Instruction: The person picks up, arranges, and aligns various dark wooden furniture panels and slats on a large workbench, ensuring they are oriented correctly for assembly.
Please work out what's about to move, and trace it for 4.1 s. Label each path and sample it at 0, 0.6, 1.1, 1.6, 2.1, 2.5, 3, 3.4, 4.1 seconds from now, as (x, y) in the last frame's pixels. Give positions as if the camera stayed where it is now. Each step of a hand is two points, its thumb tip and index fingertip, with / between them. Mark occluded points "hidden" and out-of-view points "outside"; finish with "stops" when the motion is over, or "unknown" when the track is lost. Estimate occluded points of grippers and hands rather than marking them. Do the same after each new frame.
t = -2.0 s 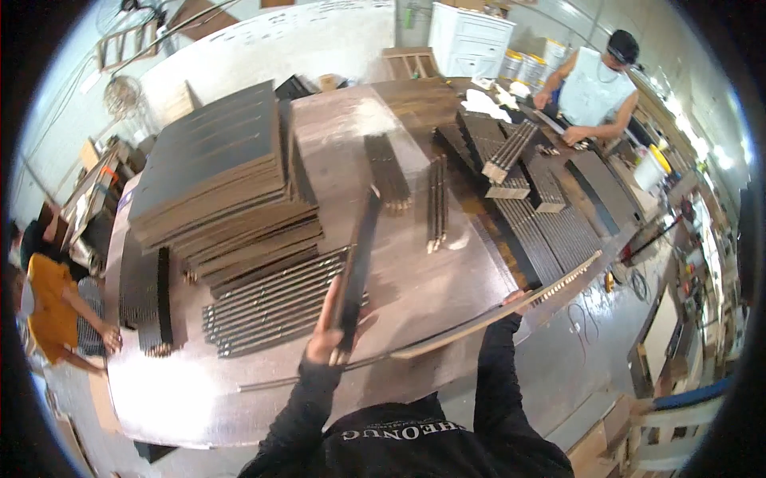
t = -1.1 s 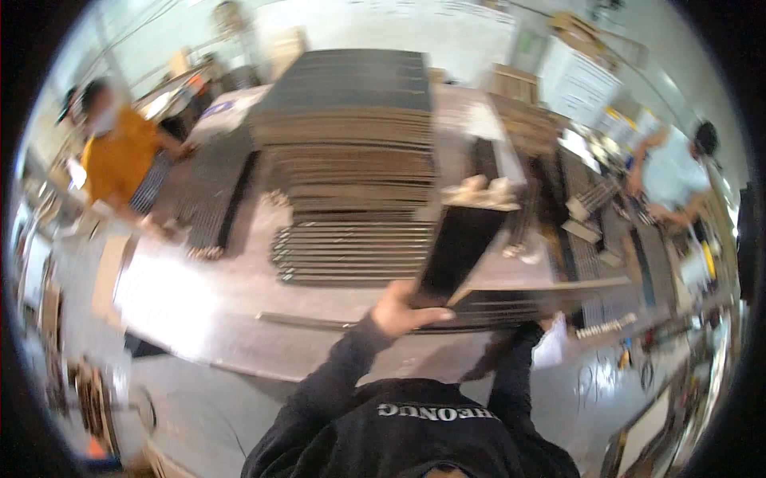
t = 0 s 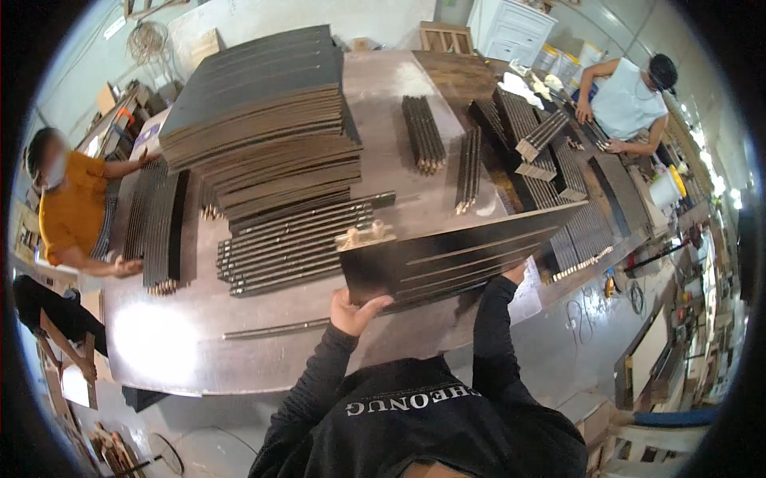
dark slat with dowel ends: (369, 265) (356, 286) (317, 263) (312, 267) (321, 284) (376, 288) (379, 273) (391, 281) (380, 266)
dark slotted panel: (473, 257) (490, 274) (490, 312) (486, 279) (493, 285) (500, 278) (495, 287) (529, 290) (464, 270)
left hand: (387, 301)/(381, 291) (386, 292)/(371, 270) (330, 265)/(331, 256) (327, 273)/(327, 258) (353, 293)/(345, 270) (406, 298)/(390, 280) (421, 276)/(383, 255) (427, 285)/(389, 264) (416, 265)/(381, 221)
right hand: (522, 260)/(513, 256) (520, 256)/(518, 255) (511, 271)/(515, 272) (510, 258)/(518, 258) (516, 262)/(520, 262) (529, 263)/(520, 253) (514, 270)/(514, 265) (526, 285)/(515, 280) (507, 330)/(493, 284)

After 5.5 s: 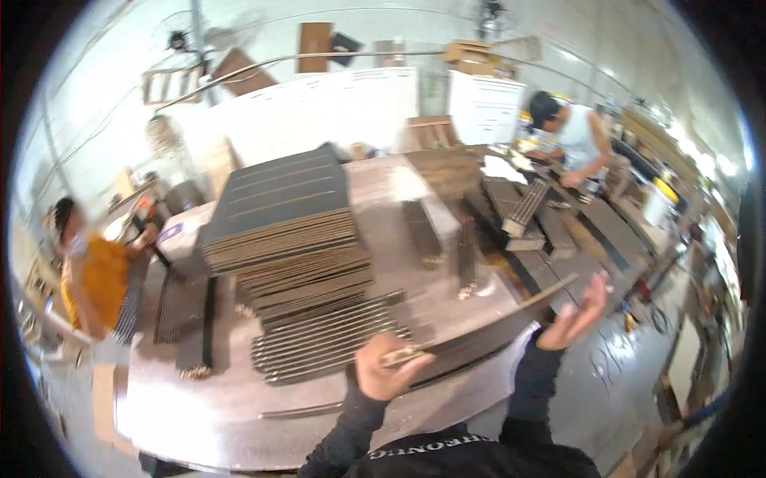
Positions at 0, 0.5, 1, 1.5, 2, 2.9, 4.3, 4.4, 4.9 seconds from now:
dark slat with dowel ends: (405, 358) (406, 353) (398, 362) hidden hidden (485, 336) (483, 327) (496, 328) (509, 330)
dark slotted panel: (497, 335) (491, 333) (484, 332) (520, 311) (560, 296) (560, 297) (550, 279) (555, 283) (553, 291)
dark slotted panel: (281, 191) (281, 191) (281, 191) (281, 191) (281, 188) (417, 363) (383, 364) (386, 372) (402, 376)
left hand: (427, 355)/(407, 349) (429, 346)/(409, 343) (338, 290)/(334, 254) (263, 243)/(248, 219) (205, 228)/(209, 216) (369, 370)/(356, 343) (315, 414)/(273, 388) (332, 414)/(298, 389) (286, 376)/(304, 362)
right hand: (556, 308)/(563, 283) (548, 294)/(550, 288) (559, 288)/(567, 275) (377, 350)/(387, 337) (450, 322)/(458, 317) (476, 330)/(483, 302) (470, 322)/(476, 314) (477, 327)/(484, 318) (498, 331)/(501, 321)

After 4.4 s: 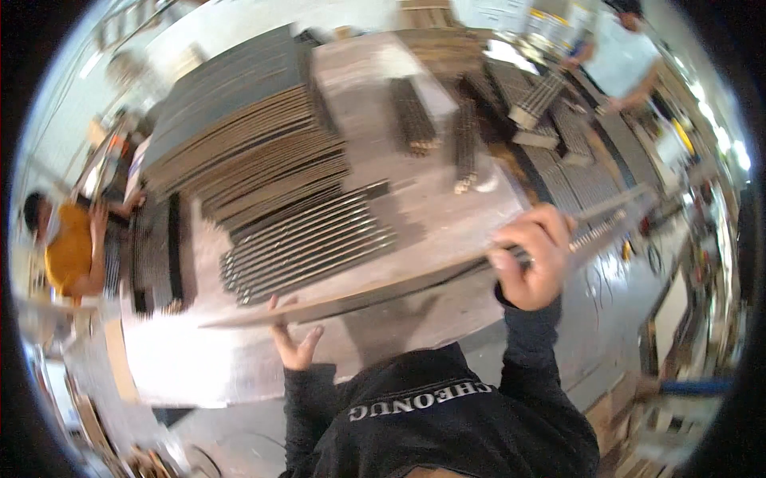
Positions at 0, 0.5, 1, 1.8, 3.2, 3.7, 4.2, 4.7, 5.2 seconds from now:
dark slat with dowel ends: (515, 257) (532, 265) (487, 287) (514, 246) hidden (548, 242) (517, 235) (392, 269) (338, 292)
dark slotted panel: (604, 215) (602, 229) (561, 250) (590, 218) (564, 233) (567, 244) (521, 227) (473, 267) (467, 264)
dark slotted panel: (365, 296) (395, 300) (372, 340) (365, 300) (421, 348) (578, 338) (528, 307) (517, 294) (430, 196)
left hand: (312, 331)/(275, 303) (258, 293)/(279, 271) (247, 290)/(278, 275) (222, 291)/(247, 274) (311, 372)/(315, 363) (533, 251)/(535, 219) (542, 231)/(512, 212) (429, 243)/(360, 241) (394, 250)/(347, 264)
right hand: (489, 251)/(500, 239) (518, 264)/(521, 247) (533, 318)/(536, 288) (515, 238)/(519, 227) (396, 309)/(419, 281) (557, 222)/(588, 176) (540, 232)/(540, 213) (545, 152)/(547, 135) (509, 95)/(539, 90)

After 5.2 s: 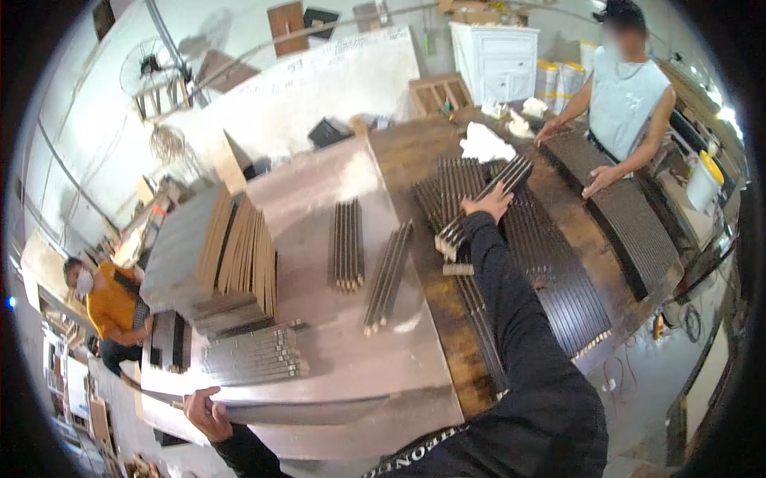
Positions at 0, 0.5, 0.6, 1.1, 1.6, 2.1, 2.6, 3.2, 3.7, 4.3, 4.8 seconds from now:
dark slat with dowel ends: (187, 406) (184, 403) (187, 405) (227, 396) (251, 387) hidden hidden (231, 401) (227, 405) (244, 395) (259, 387)
dark slotted panel: (311, 412) (298, 411) (301, 413) (301, 403) (322, 401) (324, 411) (318, 416) (312, 418) (306, 418) (296, 384) (329, 393)
dark slotted panel: (150, 392) (153, 393) (151, 394) (175, 384) (189, 376) hidden hidden (183, 390) (173, 395) (179, 378) (198, 376)
bundle of short dark slats: (483, 206) (425, 206) (381, 217) (286, 233) (308, 245) stops
bundle of short dark slats: (451, 197) (451, 197) (451, 197) (451, 197) (451, 197) (451, 197) (451, 197) (451, 197) (453, 201) (370, 177) (369, 191)
thin bundle of short dark slats: (472, 182) (472, 182) (472, 182) (472, 182) (472, 182) (472, 182) (472, 182) (486, 210) stops
left hand: (216, 397)/(213, 392) (220, 402)/(217, 394) (218, 403)/(217, 399) (222, 424)/(219, 411) (224, 410)/(213, 397) (203, 401)/(202, 391) (198, 407)/(209, 400) (201, 408)/(210, 399) (207, 416)/(210, 404) (212, 414)/(213, 402) (214, 417)/(217, 408)
right hand: (461, 200)/(502, 184) (427, 209)/(448, 178) (387, 224)/(404, 189) (282, 263)/(297, 229) (345, 226)/(356, 191) (482, 297)/(493, 280) (472, 284)/(507, 260) (497, 269)/(513, 243) (436, 240)/(463, 205) (362, 187)/(386, 171) (354, 225)/(372, 200)

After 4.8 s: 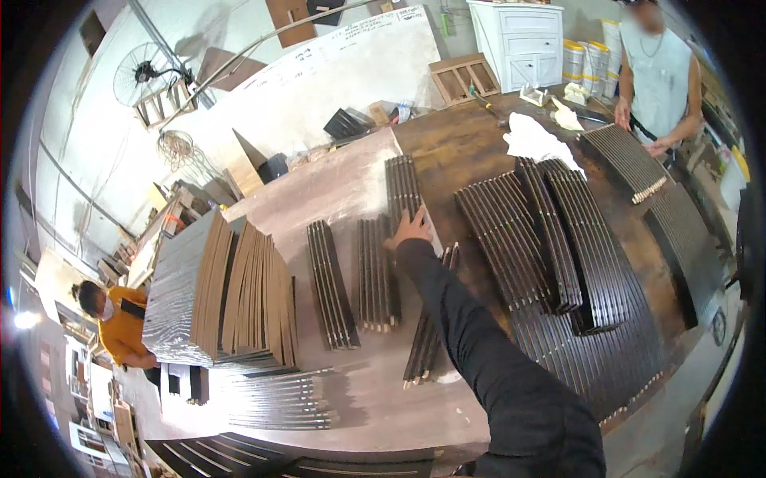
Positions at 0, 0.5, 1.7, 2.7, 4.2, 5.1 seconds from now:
dark slat with dowel ends: (285, 462) (273, 463) hidden outside outside hidden
dark slotted panel: (365, 466) (361, 470) hidden outside outside outside
dark slotted panel: (215, 455) (209, 455) hidden outside (203, 475) hidden
bundle of short dark slats: (405, 201) (354, 239) (348, 251) stops
bundle of doweled dark slats: (377, 275) (331, 296) stops
thin bundle of short dark slats: (548, 233) (548, 233) (549, 214) (467, 213) (397, 263) (397, 263)
wide bundle of short dark slats: (590, 245) (590, 245) (590, 245) (590, 245) (455, 204) (429, 254)
left hand: outside outside (220, 471)/(225, 459) outside outside outside
right hand: (388, 242)/(408, 211) (346, 275)/(357, 248) (536, 264)/(558, 236) (478, 246)/(484, 213) (457, 221)/(480, 188) (537, 251)/(558, 227)

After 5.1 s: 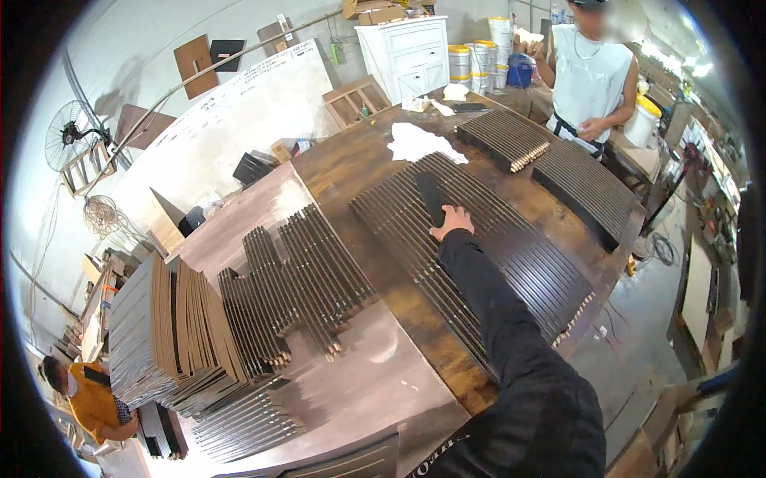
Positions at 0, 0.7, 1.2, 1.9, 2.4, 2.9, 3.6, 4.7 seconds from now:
dark slotted panel: (347, 461) (343, 461) (342, 471) (343, 472) outside outside outside outside
single flat dark slat: (433, 203) (350, 239) (371, 254) stops
batch of long dark slats: (429, 265) (429, 265) (429, 265) (446, 282) (435, 300) (439, 288) (443, 294) (449, 291)
right hand: (433, 231)/(447, 207) (340, 254)/(352, 242) (541, 308)/(548, 287) (513, 351)/(544, 345) (471, 391)/(517, 348) (483, 389)/(503, 338) (479, 412)/(503, 363) (381, 300)/(394, 274)

